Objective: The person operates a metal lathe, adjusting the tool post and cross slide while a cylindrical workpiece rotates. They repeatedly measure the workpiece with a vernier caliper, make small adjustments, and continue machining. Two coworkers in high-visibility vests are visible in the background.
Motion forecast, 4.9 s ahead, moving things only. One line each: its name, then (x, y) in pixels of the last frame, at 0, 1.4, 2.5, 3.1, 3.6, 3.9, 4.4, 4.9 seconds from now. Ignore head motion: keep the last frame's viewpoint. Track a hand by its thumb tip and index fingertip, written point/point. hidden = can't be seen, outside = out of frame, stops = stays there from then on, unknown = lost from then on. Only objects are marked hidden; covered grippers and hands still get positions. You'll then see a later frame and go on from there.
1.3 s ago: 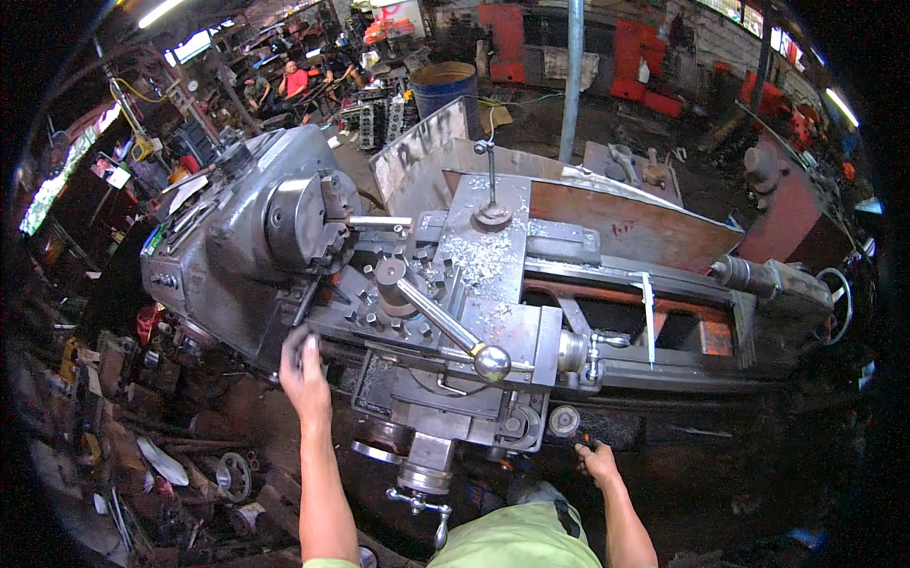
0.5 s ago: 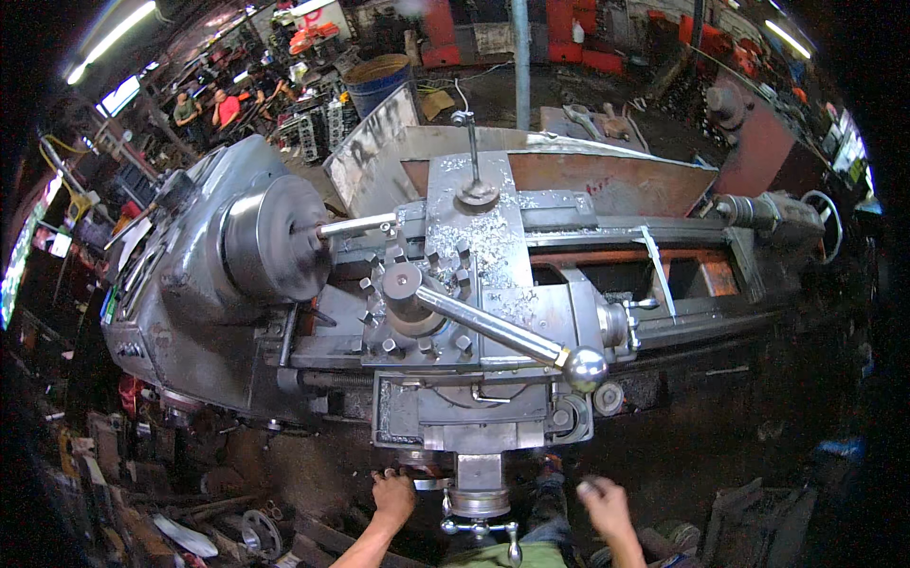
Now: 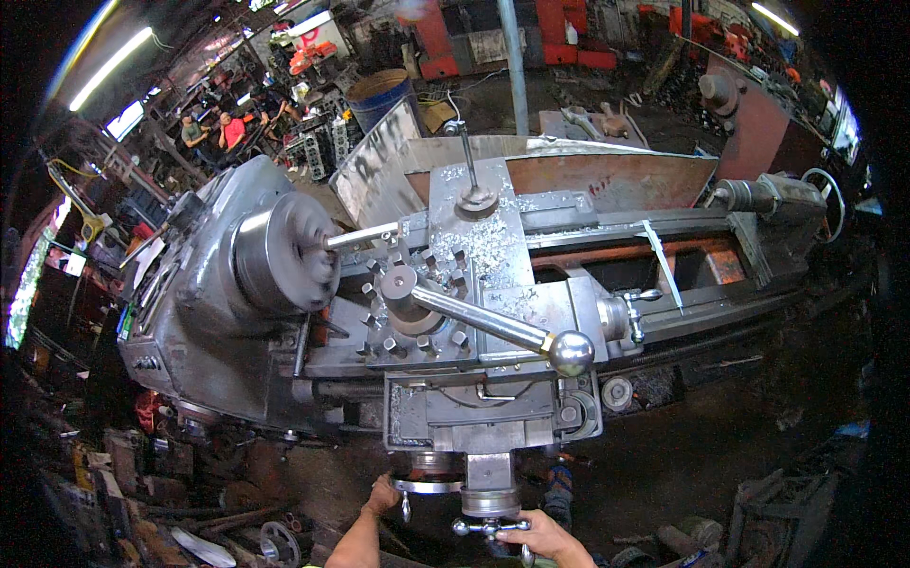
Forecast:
right hand: (496, 537)/(492, 527) (551, 514)/(551, 506) (575, 533)/(582, 530) (577, 533)/(585, 530) (578, 531)/(585, 528) (579, 530)/(595, 538) (581, 530)/(593, 535) (579, 528)/(588, 532)

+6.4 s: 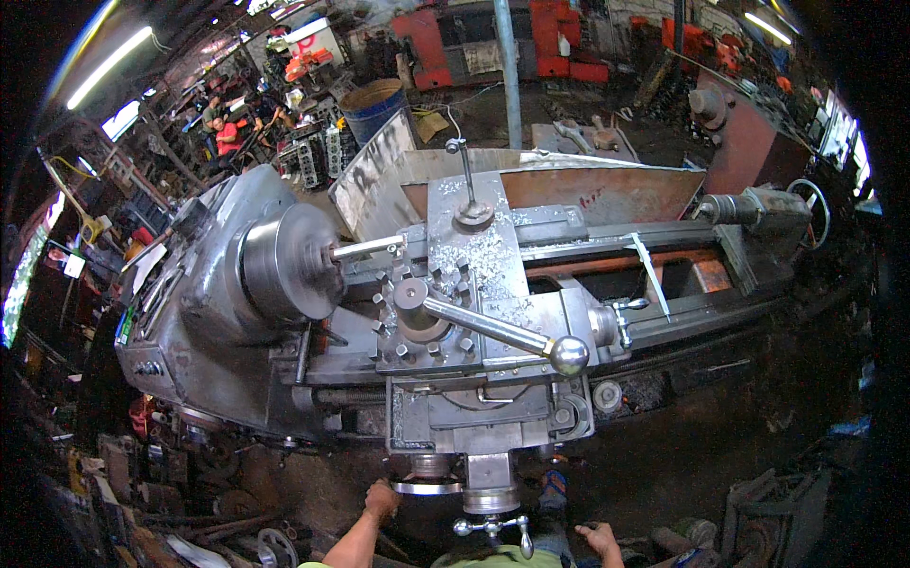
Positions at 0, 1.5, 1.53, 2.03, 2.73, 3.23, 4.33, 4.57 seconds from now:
steel vernier caliper: (650, 271) (650, 271) (650, 271) (650, 271) (635, 272) (636, 253) (470, 210) (402, 231)
red-tipped lathe control lever: (560, 459) (560, 459) (560, 459) (631, 413) (626, 406) stops
left hand: (400, 493)/(386, 485) (402, 494)/(389, 483) (402, 495)/(389, 484) (408, 490)/(384, 471) outside outside (315, 469)/(310, 462) (320, 331)/(319, 326)
right hand: (578, 528)/(586, 530) (585, 516)/(590, 515) (586, 513)/(591, 513) (622, 424)/(645, 407) (653, 298)/(661, 294) (644, 269)/(644, 264) (491, 224)/(487, 191) (421, 224)/(417, 197)

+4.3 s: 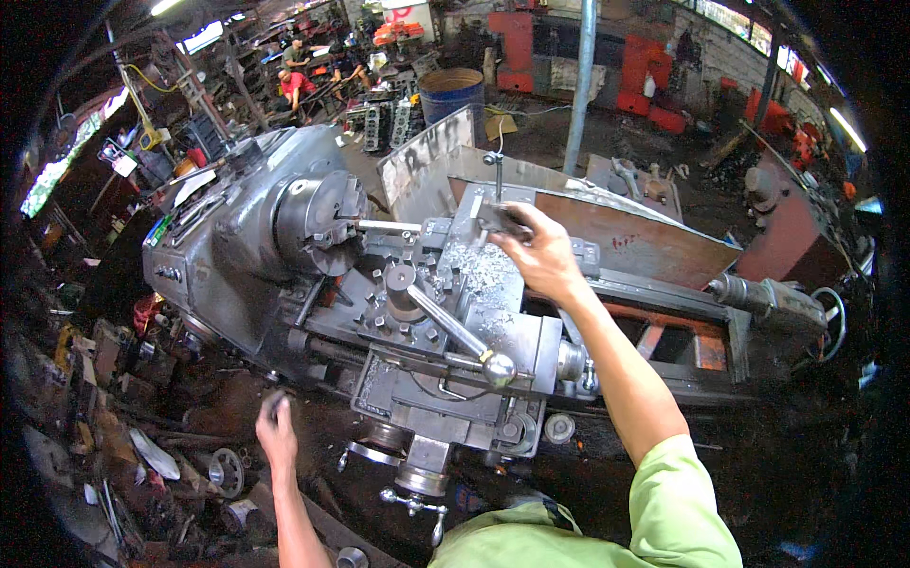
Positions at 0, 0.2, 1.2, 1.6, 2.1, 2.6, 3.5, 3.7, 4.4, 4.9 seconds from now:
steel vernier caliper: (491, 220) (427, 221) (405, 227) (405, 228) (404, 228) (415, 199) (606, 298) stops
left hand: (284, 402)/(282, 396) (323, 286)/(324, 281) (408, 228)/(398, 227) (406, 230)/(396, 228) (405, 232)/(395, 228) (391, 222)/(381, 217) (366, 252)/(366, 251) stops
right hand: (495, 239)/(502, 209) (440, 221)/(445, 195) (426, 217)/(420, 195) (426, 219)/(421, 198) (425, 221)/(421, 199) (429, 197)/(429, 176) (606, 299)/(613, 278) (612, 302)/(619, 280) (615, 304)/(623, 284) (620, 304)/(629, 297)

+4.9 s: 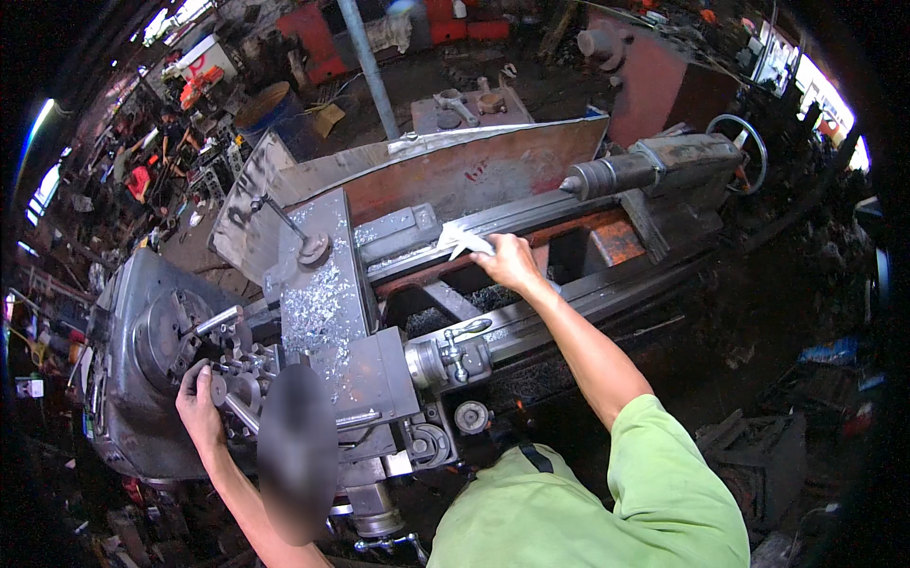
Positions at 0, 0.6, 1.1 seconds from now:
steel vernier caliper: (476, 244) (515, 250) (521, 254)
left hand: (203, 367)/(206, 362) (209, 367)/(210, 362) (186, 393)/(186, 384)
right hand: (475, 256)/(484, 242) (523, 272)/(531, 263) (516, 406)/(527, 390)

